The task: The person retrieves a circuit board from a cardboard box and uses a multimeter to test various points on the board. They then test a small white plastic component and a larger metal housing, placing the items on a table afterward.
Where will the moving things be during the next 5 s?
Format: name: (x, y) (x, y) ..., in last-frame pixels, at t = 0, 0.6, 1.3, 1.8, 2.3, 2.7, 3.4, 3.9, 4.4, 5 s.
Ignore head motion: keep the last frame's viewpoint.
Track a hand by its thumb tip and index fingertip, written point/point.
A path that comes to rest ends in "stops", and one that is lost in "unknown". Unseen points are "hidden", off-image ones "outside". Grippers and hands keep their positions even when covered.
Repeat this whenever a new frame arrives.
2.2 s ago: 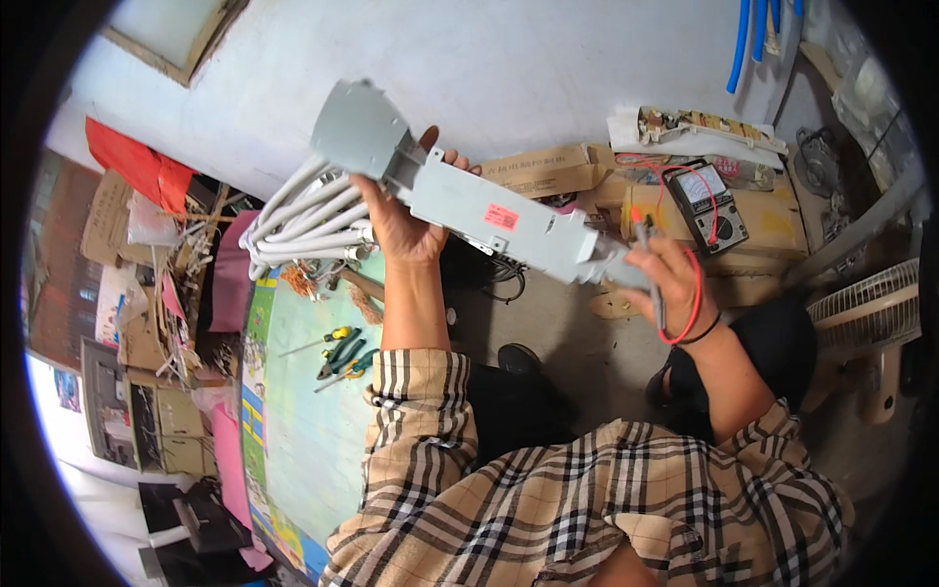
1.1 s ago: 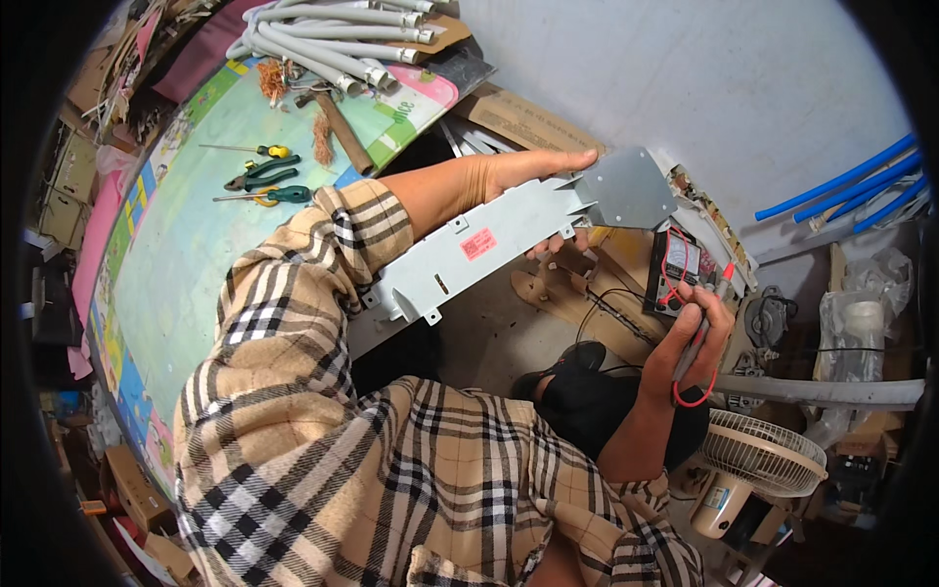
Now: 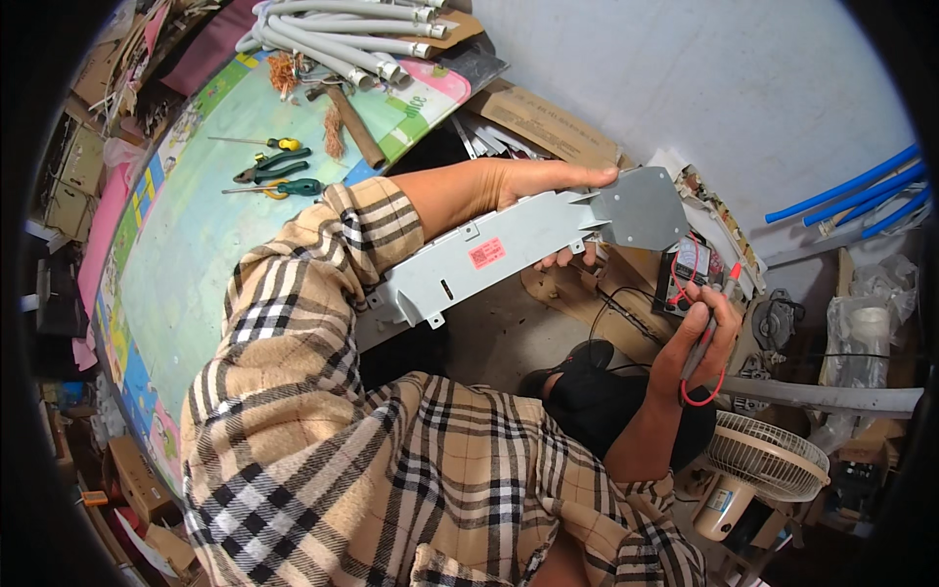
control board in gray housing: (511, 242) (509, 243) (506, 244) (510, 242) (508, 245) (511, 240) (501, 177) (511, 147) (567, 141) (559, 148)
pair of multimeter probes: (710, 323) (709, 321) (707, 321) (706, 320) (703, 318) (732, 337) (783, 400) (768, 384) (766, 403) (728, 353)
left hand: (613, 171)/(613, 239) (613, 171)/(611, 238) (610, 171)/(606, 239) (614, 170)/(610, 238) (613, 170)/(607, 240) (606, 178)/(600, 235) (517, 71)/(529, 118) (478, 67)/(485, 100) (516, 88)/(512, 104) (527, 102)/(522, 116)

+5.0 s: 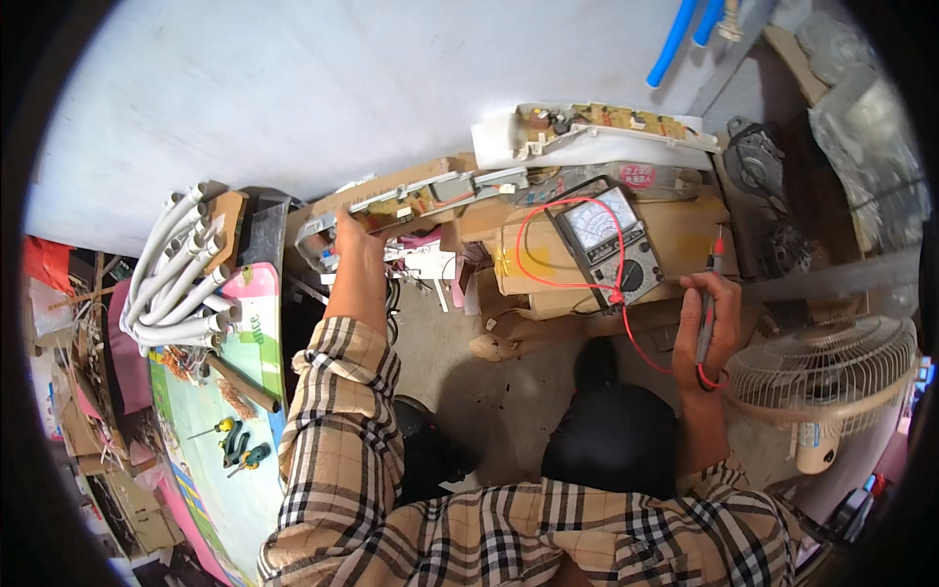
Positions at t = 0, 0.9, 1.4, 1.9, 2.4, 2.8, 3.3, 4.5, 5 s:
control board in gray housing: (408, 203) (432, 213) (426, 225) (442, 216) (434, 221) (316, 211) (212, 269) (291, 448) (292, 437)
control board in white housing: (613, 128) (613, 128) (633, 130) (623, 128) (618, 121) (528, 49) (362, 34) (267, 481) (309, 460)
pair of multimeter probes: (709, 311) (693, 258) (614, 131) (586, 137) (588, 127) (572, 94) (434, 107) (276, 476) (331, 482)
left hand: (343, 200)/(356, 207) (356, 206)/(374, 202) (340, 215)/(362, 202) (382, 226)/(390, 217) (393, 234)/(395, 228) (255, 253)/(261, 249) (194, 310)/(195, 304) (290, 467)/(301, 456) (308, 526)/(314, 500)
right hand: (698, 292)/(700, 279) (681, 219)/(685, 194) (599, 138)/(598, 116) (589, 144)/(574, 134) (591, 129)/(585, 128) (570, 92)/(550, 87) (398, 92)/(370, 87) (300, 483)/(298, 489) (354, 508)/(353, 504)

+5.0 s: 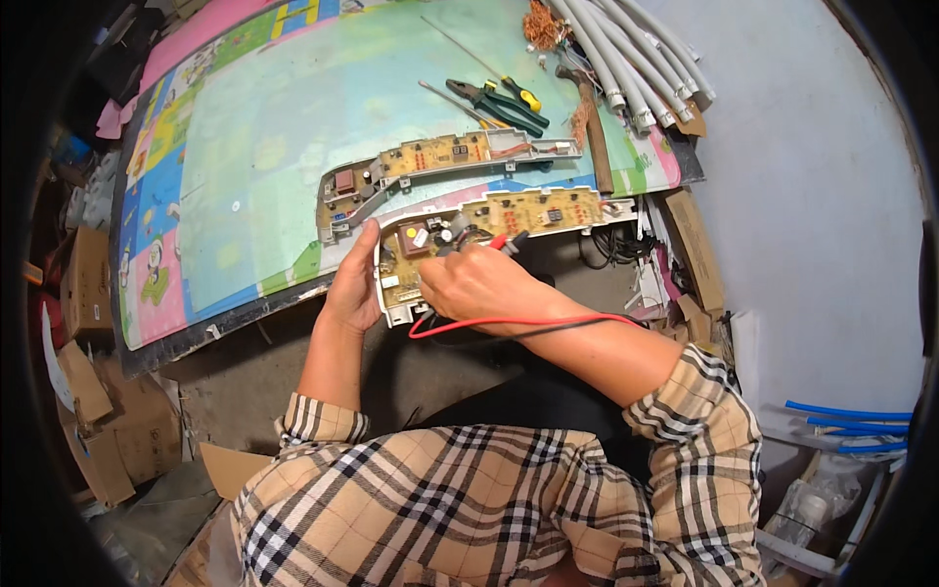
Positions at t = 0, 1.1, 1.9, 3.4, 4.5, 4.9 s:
control board in white housing: (506, 223) (442, 216) (451, 220) (454, 215) (453, 208) (455, 206)
pair of multimeter probes: (484, 255) (603, 191) (626, 204) (614, 168) (646, 220) (637, 218)
left hand: (371, 219)/(410, 218) (325, 249)/(327, 252) (311, 241)/(305, 234) (311, 245)/(312, 225) stops
right hand: (448, 289)/(459, 289) (589, 192)/(597, 184) (607, 192)/(608, 191) (596, 162)/(594, 180) (677, 200)/(651, 200) (662, 197)/(639, 197)

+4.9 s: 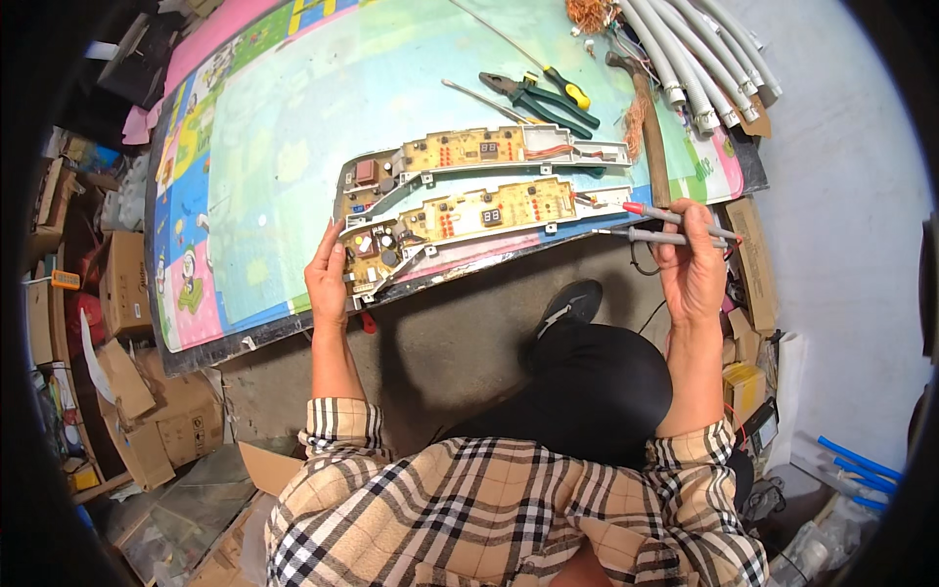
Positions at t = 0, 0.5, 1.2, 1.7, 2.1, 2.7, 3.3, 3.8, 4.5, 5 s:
pair of multimeter probes: (672, 227) (651, 282) (628, 297) (626, 297) (632, 283) (713, 251) (684, 235) (665, 240) (661, 237) (652, 247)
left hand: (340, 243)/(340, 222) (337, 243)/(339, 223) (336, 244)/(338, 224) (338, 244)/(338, 224) (338, 243)/(339, 224) (582, 206)/(582, 183) (576, 210)/(579, 194) (572, 214)/(581, 198) (577, 216)/(580, 199) (564, 210)/(565, 194)
right hand: (700, 205)/(675, 203) (632, 261)/(625, 247) (597, 287)/(600, 267) (597, 286)/(597, 266) (612, 268)/(606, 257) (719, 227)/(699, 222) (694, 209)/(671, 210) (666, 217)/(643, 216) (656, 213)/(639, 214) (632, 227)/(626, 227)

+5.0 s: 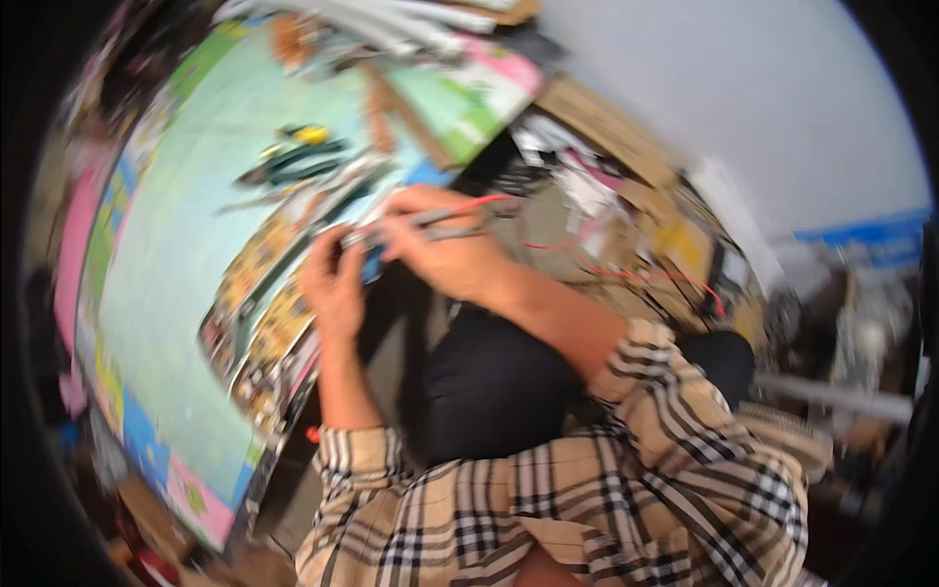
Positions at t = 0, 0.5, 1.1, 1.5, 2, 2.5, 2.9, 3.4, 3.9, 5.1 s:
pair of multimeter probes: (428, 225) (404, 232) (421, 244) (420, 260) (434, 229) (414, 238) (415, 241) stops
left hand: (357, 245)/(349, 230) (355, 244)/(350, 230) (358, 245)/(354, 228) (355, 252)/(352, 235) (374, 236)/(369, 219) (377, 325)/(367, 309) (338, 377)/(331, 369) (290, 421)/(233, 432) (294, 409)/(250, 412) (292, 411)/(251, 415)
right hand: (391, 226)/(392, 227) (380, 238)/(394, 237) (394, 250)/(395, 242) (384, 266)/(373, 249) (408, 218)/(399, 219) (390, 227)/(385, 228) (388, 234)/(386, 235) unknown

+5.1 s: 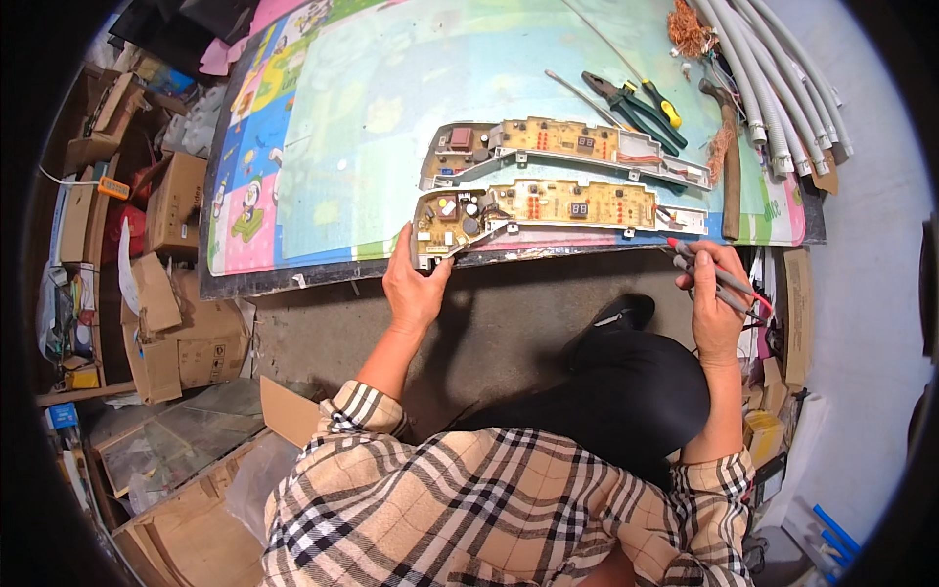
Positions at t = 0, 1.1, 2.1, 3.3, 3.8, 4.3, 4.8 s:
pair of multimeter probes: (713, 274) hidden (712, 275) (734, 459) (730, 552) (736, 533) (737, 524)
left hand: (446, 258)/(405, 224) (447, 259)/(407, 222) (448, 256)/(408, 220) (539, 186)/(539, 151) (753, 380)/(767, 370) (788, 388)/(805, 375) (778, 394)/(786, 396)

